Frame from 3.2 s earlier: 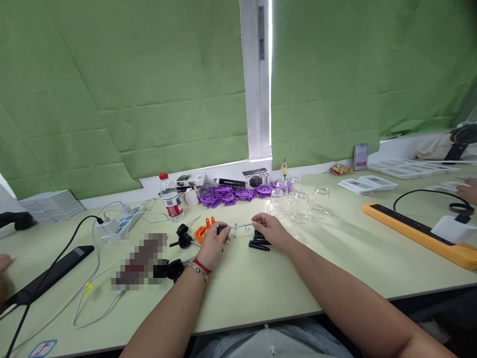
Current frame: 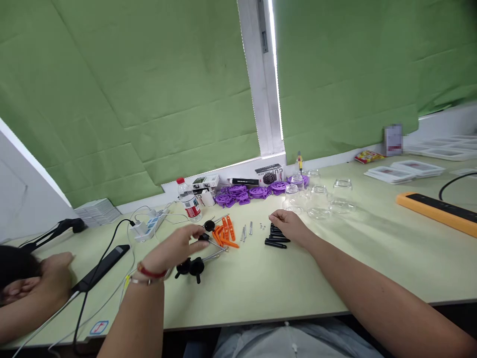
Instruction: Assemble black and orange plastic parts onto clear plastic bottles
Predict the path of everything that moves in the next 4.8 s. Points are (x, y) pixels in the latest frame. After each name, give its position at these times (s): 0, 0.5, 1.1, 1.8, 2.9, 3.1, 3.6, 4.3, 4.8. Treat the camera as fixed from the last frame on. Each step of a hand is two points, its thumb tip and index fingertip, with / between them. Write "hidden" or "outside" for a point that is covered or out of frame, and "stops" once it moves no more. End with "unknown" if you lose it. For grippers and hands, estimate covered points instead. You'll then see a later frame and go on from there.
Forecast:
black plastic lever handle: (276, 245) (276, 245) (276, 245) (276, 245) (270, 249) (269, 247) (263, 247) (262, 248) (260, 241)
left hand: (207, 243)/(207, 233) (215, 263)/(223, 253) (215, 248)/(218, 243) (245, 235)/(248, 238) (262, 252)/(263, 252) (262, 250)/(266, 250) (264, 239)/(264, 242) (266, 242)/(267, 240) (267, 246)/(265, 243)
right hand: (270, 217)/(274, 225) (276, 214)/(278, 219) (275, 216)/(278, 221) (277, 216)/(279, 220) (286, 224)/(281, 225) (285, 224)/(281, 225) (283, 224)/(280, 225) (283, 225)/(278, 225) (280, 221)/(277, 223)

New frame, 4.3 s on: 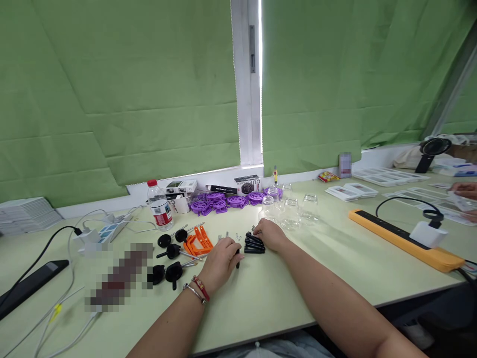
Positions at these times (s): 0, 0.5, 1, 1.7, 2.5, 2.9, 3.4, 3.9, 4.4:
black plastic lever handle: (238, 261) (237, 253) (234, 251) stops
right hand: (258, 236)/(254, 235) (256, 232)/(253, 233) (241, 246)/(233, 249) (268, 231)/(265, 231) (256, 227)/(248, 215) (239, 243)/(227, 236) (239, 245)/(233, 234) (241, 249)/(233, 240) (243, 252)/(236, 253)

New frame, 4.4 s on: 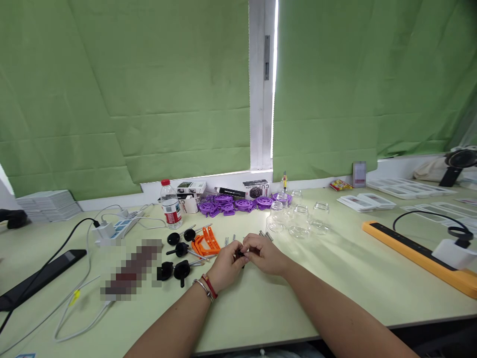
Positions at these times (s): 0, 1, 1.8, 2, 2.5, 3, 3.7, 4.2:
black plastic lever handle: (239, 254) (224, 285) stops
black plastic lever handle: hidden (257, 255) (257, 257) (253, 259) (245, 263) (244, 259) stops
left hand: (247, 258)/(245, 256) (237, 266)/(230, 269) (233, 259)/(230, 261) (246, 255)/(244, 250) (245, 252)/(248, 254) stops
right hand: (250, 255)/(244, 256) (262, 262)/(264, 258) (257, 256)/(259, 261) (254, 259)/(253, 263) (267, 236)/(263, 235) (262, 238)/(259, 238) (252, 242)/(245, 245) (253, 240)/(246, 242)

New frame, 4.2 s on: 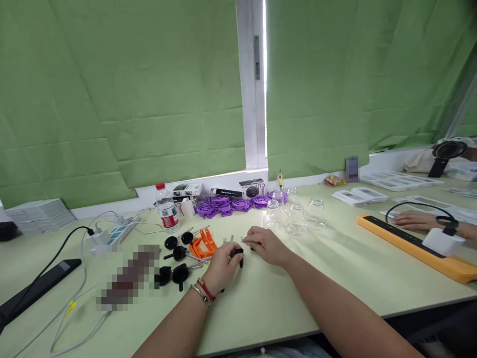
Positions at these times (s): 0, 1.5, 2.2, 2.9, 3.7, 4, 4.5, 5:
black plastic lever handle: (241, 259) (241, 261) (241, 260) (237, 275) (236, 281) stops
black plastic lever handle: hidden hidden hidden (258, 249) (248, 263) stops
left hand: (242, 254)/(243, 255) (243, 255)/(243, 257) (243, 255)/(243, 255) (239, 262)/(238, 265) (244, 256)/(248, 257) (244, 255)/(249, 254) stops
right hand: (250, 240)/(243, 242) (246, 251)/(239, 242) (247, 253)/(242, 257) (261, 248)/(263, 248) (258, 240)/(257, 244) (265, 240)/(260, 241) (261, 240)/(259, 241) (260, 238)/(258, 241)

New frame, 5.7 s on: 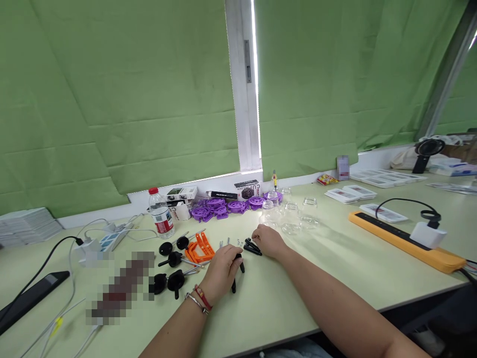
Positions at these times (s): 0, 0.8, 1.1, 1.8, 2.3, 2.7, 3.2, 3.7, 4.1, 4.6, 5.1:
left hand: (241, 258)/(245, 255) (241, 259)/(245, 255) (241, 258)/(245, 254) (240, 259)/(241, 244) (240, 258)/(239, 240) (240, 258)/(239, 241) (242, 259)/(242, 259) (242, 261)/(243, 258) (241, 261)/(243, 258) (241, 260)/(244, 258) (241, 260)/(242, 252)
right hand: (256, 238)/(253, 241) (257, 238)/(252, 239) (256, 240)/(252, 242) (254, 235)/(250, 239) (243, 250)/(236, 256) (244, 250)/(237, 255) (262, 234)/(260, 232) (264, 239)/(262, 239) (259, 239)/(262, 239) (270, 240)/(267, 234) (273, 241)/(270, 238)

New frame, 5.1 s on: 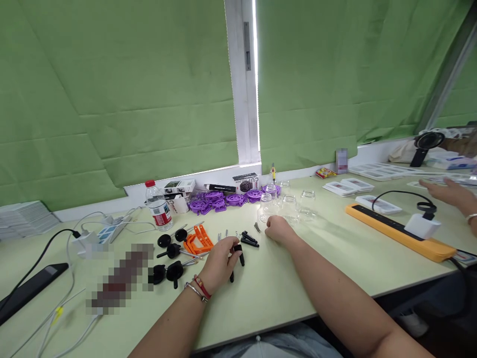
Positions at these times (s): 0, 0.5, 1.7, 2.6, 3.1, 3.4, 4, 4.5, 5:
black plastic lever handle: (241, 257) (241, 257) (242, 256) (238, 268) stops
black plastic lever handle: (250, 243) (250, 243) hidden hidden (246, 241) (244, 242) (243, 252) stops
left hand: (239, 252)/(240, 244) (238, 252)/(239, 240) (238, 252)/(238, 236) (236, 256)/(238, 257) (236, 256)/(235, 258) (237, 254)/(237, 247) (239, 246)/(243, 244) (242, 249)/(246, 247) (241, 251)/(246, 249)
right hand: (270, 233)/(267, 230) (251, 224)/(249, 222) (242, 248)/(242, 250) (244, 257)/(240, 254) (252, 247)/(254, 245) (251, 247)/(253, 248) (257, 231)/(253, 231) (253, 236)/(250, 237) (254, 236)/(251, 239)

